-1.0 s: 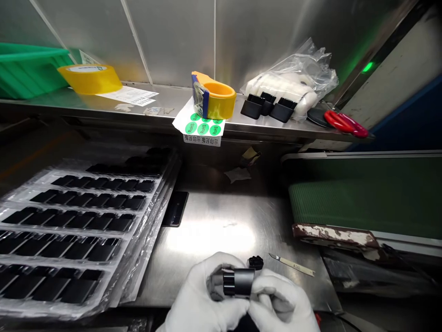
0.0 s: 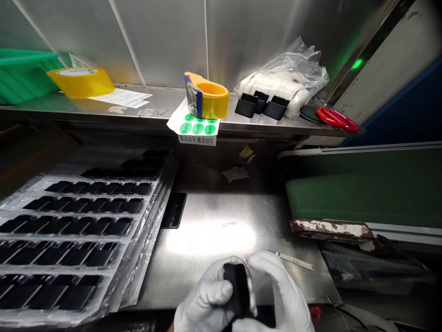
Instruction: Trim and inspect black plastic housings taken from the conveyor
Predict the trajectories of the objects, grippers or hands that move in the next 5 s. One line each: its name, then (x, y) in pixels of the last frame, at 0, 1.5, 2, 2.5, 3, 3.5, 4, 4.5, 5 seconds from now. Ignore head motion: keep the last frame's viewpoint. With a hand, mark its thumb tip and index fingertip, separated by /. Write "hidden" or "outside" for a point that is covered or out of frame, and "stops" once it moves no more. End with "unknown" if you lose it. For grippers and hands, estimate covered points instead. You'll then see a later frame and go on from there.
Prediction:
black plastic housing: (237, 288) (238, 315) (240, 281) (238, 272) (236, 277) (234, 286) (233, 289) (236, 287) (224, 303)
left hand: (236, 290)/(251, 297) (232, 308)/(260, 325) (253, 301)/(250, 277) (252, 306)/(237, 246) (242, 307)/(243, 265) (234, 309)/(240, 275) (243, 316)/(245, 283) outside/(250, 269) (205, 323)/(241, 291)

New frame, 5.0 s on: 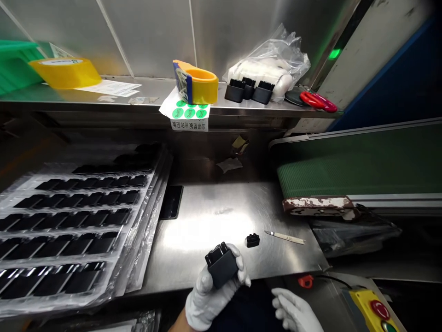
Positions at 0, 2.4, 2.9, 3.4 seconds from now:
black plastic housing: (222, 265) (267, 172) (271, 190) (265, 228)
left hand: (206, 279)/(237, 256) (277, 182)/(277, 169) (280, 198)/(271, 182) (260, 228)/(272, 233)
right hand: (273, 293)/(269, 292) (277, 175)/(260, 170) (283, 191)/(282, 191) (267, 257)/(254, 200)

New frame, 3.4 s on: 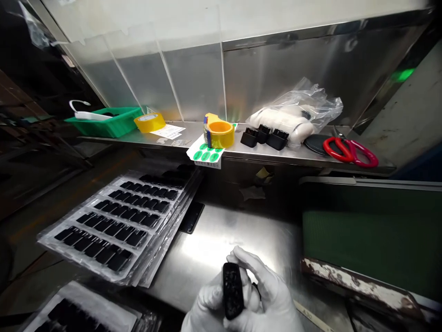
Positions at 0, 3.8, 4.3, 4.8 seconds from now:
black plastic housing: (233, 290) outside outside outside
right hand: (222, 322)/(235, 253) outside outside outside

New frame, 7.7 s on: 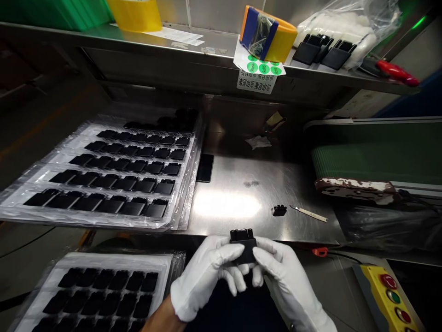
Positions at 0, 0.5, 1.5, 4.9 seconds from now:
black plastic housing: (243, 247) (238, 248) (234, 257) hidden
left hand: (247, 246)/(252, 269) (245, 251)/(251, 262) (248, 281)/(241, 243) unknown
right hand: (253, 249)/(241, 245) (243, 253)/(238, 244) (243, 283)/(251, 241) unknown

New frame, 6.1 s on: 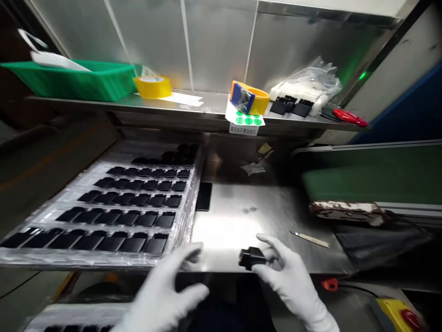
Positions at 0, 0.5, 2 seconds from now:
black plastic housing: (252, 258) (247, 292) (296, 292)
left hand: (192, 277)/(190, 242) (251, 301)/(254, 283) (327, 312)/(296, 274)
right hand: (257, 265)/(256, 238) (256, 313)/(259, 291) (307, 287)/(309, 310)

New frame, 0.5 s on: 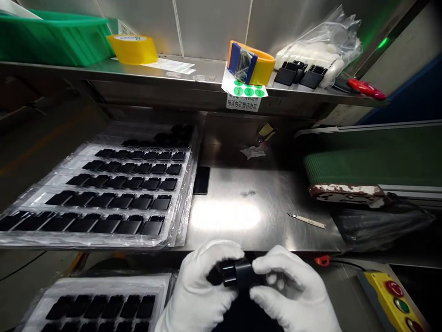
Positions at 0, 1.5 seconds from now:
black plastic housing: (238, 274) (289, 271)
left hand: (242, 281)/(246, 265) (319, 290)/(290, 253)
right hand: (248, 293)/(251, 273) (300, 266)/(300, 286)

